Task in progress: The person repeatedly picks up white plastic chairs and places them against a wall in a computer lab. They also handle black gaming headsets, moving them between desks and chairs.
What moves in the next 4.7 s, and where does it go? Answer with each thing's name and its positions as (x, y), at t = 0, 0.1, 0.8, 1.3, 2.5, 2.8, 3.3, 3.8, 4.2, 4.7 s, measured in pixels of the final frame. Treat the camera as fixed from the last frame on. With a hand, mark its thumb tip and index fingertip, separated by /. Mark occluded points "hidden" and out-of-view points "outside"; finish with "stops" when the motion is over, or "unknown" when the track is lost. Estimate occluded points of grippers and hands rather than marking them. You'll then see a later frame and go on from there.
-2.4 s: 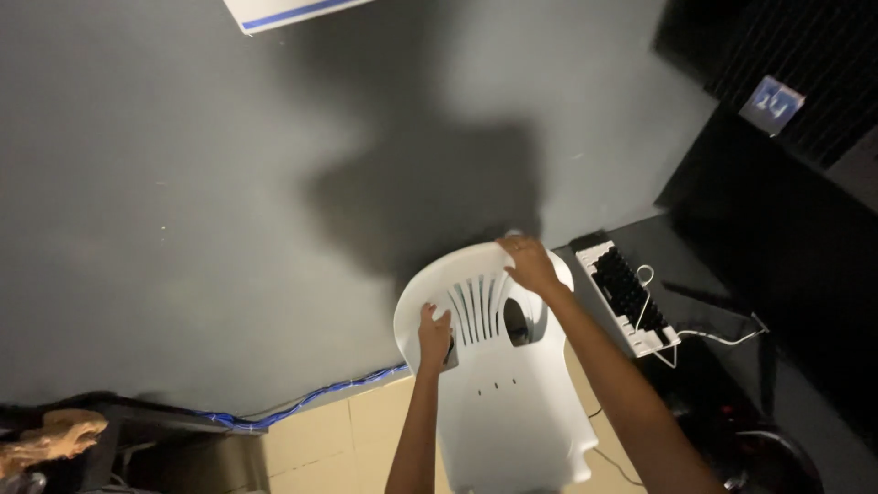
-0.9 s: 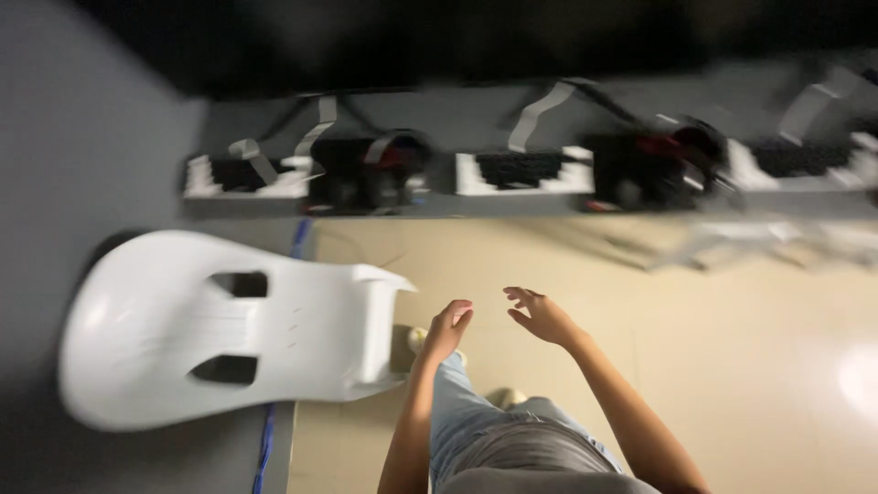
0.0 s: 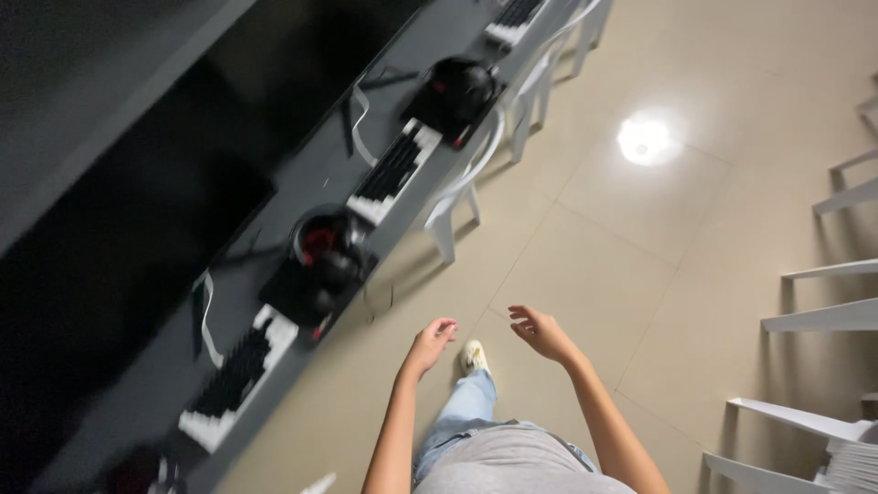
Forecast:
white plastic chair: (457, 203) (457, 203) (457, 203) (427, 215) (467, 238) (471, 243) (473, 262) (475, 275) (497, 303) (511, 331)
left hand: (452, 327)/(455, 323) (452, 311)/(457, 309) (423, 242)/(431, 243) (417, 244)/(422, 241) (471, 282)/(454, 282) (509, 259)/(466, 268) (495, 284)/(472, 291) (492, 299)/(469, 299) (497, 356)/(487, 355) (533, 425)/(527, 441)
right hand: (513, 326)/(511, 309) (511, 308)/(509, 294) (483, 250)/(478, 239) (487, 229)/(479, 222) (506, 270)/(465, 270) (482, 274)/(445, 263) (427, 270)/(418, 256) (401, 238)/(396, 250) (408, 263)/(408, 280) (399, 290)/(405, 307)

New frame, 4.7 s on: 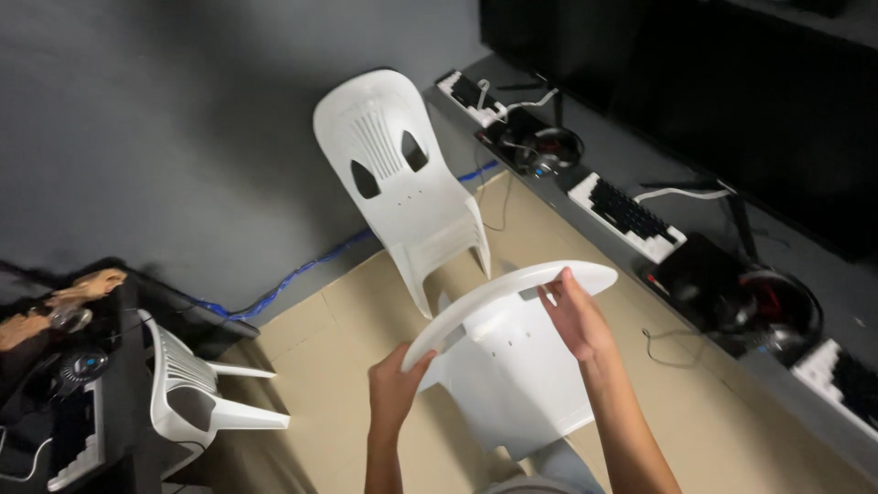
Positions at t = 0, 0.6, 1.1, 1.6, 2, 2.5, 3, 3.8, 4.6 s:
white plastic chair: (508, 350) (428, 242) (389, 110) (368, 120) (363, 131) (348, 124) (402, 59) stops
left hand: (432, 354)/(422, 348) (349, 277)/(319, 268) (317, 164)/(291, 156) (315, 142)/(295, 138) (331, 155)/(319, 152) (361, 197)/(360, 194) (411, 214)/(415, 213) (537, 284)/(545, 285) (577, 418)/(581, 427)
right hand: (568, 274)/(552, 279) (533, 204)/(511, 186) (475, 104)/(462, 87) (426, 108)/(423, 103) (418, 124)/(416, 125) (424, 156)/(423, 159) (450, 192)/(446, 195) (578, 312)/(575, 301) (584, 482)/(594, 471)

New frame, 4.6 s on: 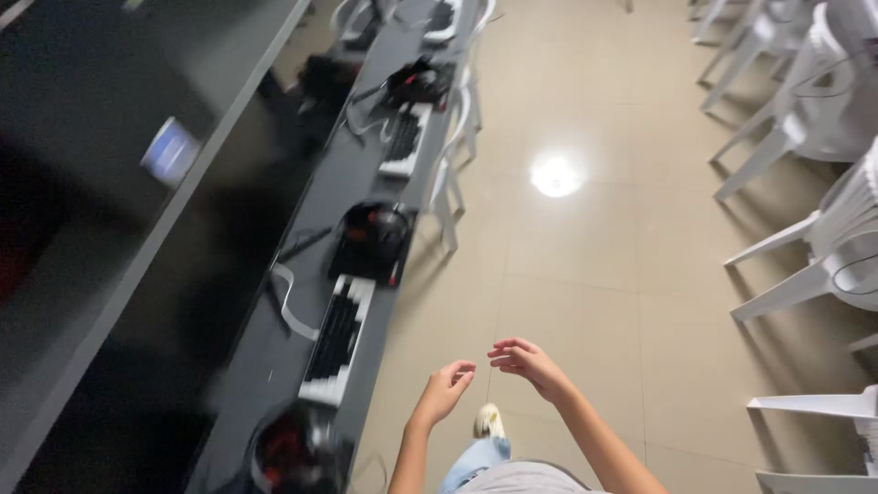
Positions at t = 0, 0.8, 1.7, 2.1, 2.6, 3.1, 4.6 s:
white plastic chair: (450, 172) (450, 172) (442, 305) (445, 313) (410, 351) (382, 371) (471, 351)
left hand: (471, 373)/(474, 368) (441, 361)/(447, 356) (447, 361)/(431, 345) (441, 370)/(439, 349) (420, 395)/(386, 401) (449, 379)/(421, 407) (509, 391)/(474, 393)
right hand: (509, 348)/(496, 345) (516, 360)/(503, 359) (463, 345)/(444, 332) (460, 319)/(450, 318) (444, 355)/(439, 354) (426, 393)/(415, 392) (404, 353)/(400, 371)

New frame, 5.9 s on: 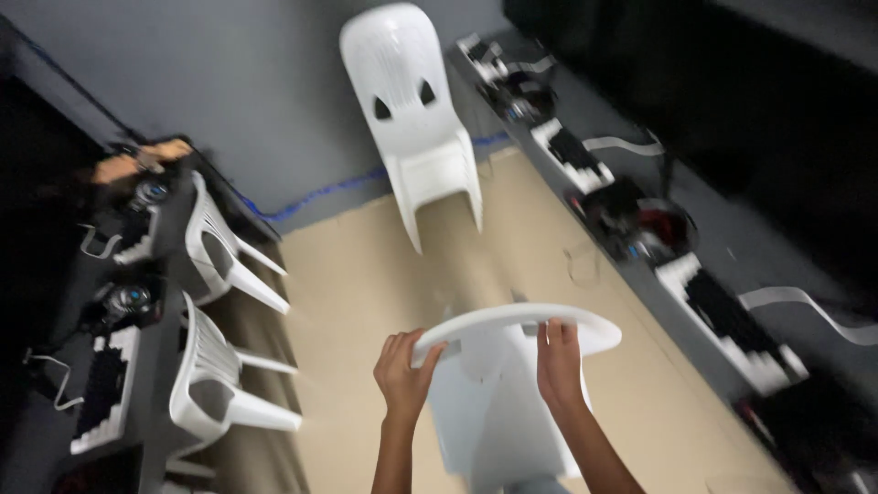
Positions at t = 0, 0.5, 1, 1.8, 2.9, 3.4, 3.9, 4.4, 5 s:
white plastic chair: (501, 391) (457, 313) (424, 201) (373, 107) (392, 145) (410, 99) (410, 99) (410, 99) hidden
left hand: (441, 340)/(421, 333) (389, 272)/(365, 260) (347, 135)/(314, 120) (317, 49)/(297, 33) (371, 171)/(360, 157) (403, 242)/(403, 234) (442, 254)/(447, 250) (537, 258)/(548, 253) (614, 422)/(623, 430)
right hand: (554, 318)/(553, 310) (524, 244)/(515, 242) (530, 110)/(507, 114) (435, 41)/(429, 49) (432, 143)/(430, 145) (447, 200)/(445, 203) (486, 217)/(482, 217) (601, 269)/(593, 262) (672, 483)/(676, 471)

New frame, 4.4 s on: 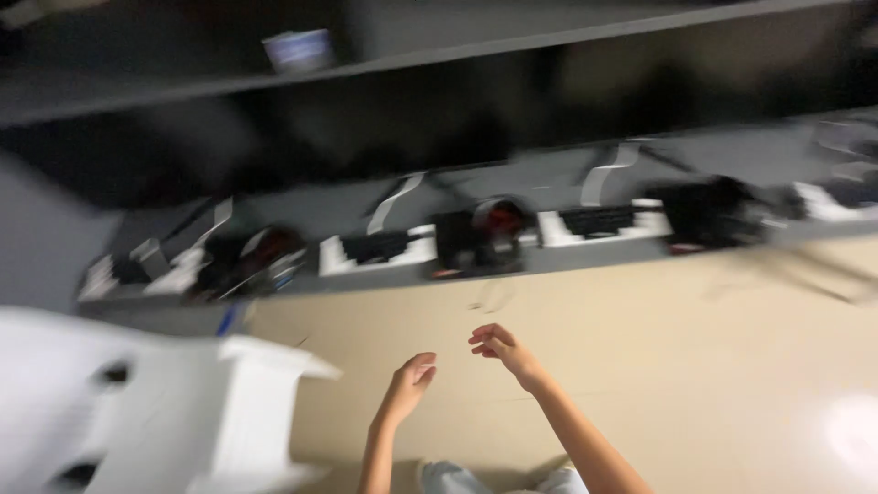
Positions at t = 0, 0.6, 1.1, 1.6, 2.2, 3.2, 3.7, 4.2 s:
left hand: (435, 372)/(435, 359) (614, 410)/(617, 403) (706, 423)/(712, 421) (761, 375)/(766, 380) (847, 351)/(846, 355) outside outside outside
right hand: (488, 334)/(475, 333) (681, 405)/(668, 392) (770, 469)/(759, 453) (841, 461)/(829, 445) outside outside outside outside

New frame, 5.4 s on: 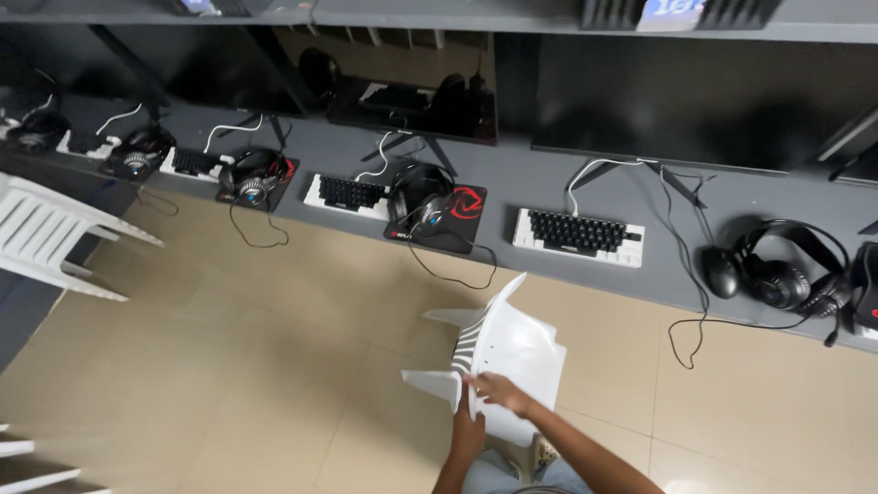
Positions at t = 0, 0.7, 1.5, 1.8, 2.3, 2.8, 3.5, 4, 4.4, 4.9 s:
white plastic chair: (497, 360) (473, 384) (377, 406) (331, 455) (349, 486) outside (69, 460) outside outside outside
left hand: (480, 413)/(463, 374) (444, 434)/(437, 395) (327, 453)/(311, 458) (326, 490)/outside (290, 486)/(285, 470) outside outside/(7, 444) outside outside outside
right hand: (473, 379)/(471, 379) (490, 307)/(467, 310) (379, 315)/(380, 318) (352, 336)/(351, 339) (353, 360)/(345, 362) (276, 346)/(253, 343) (151, 302)/(131, 278) outside outside outside

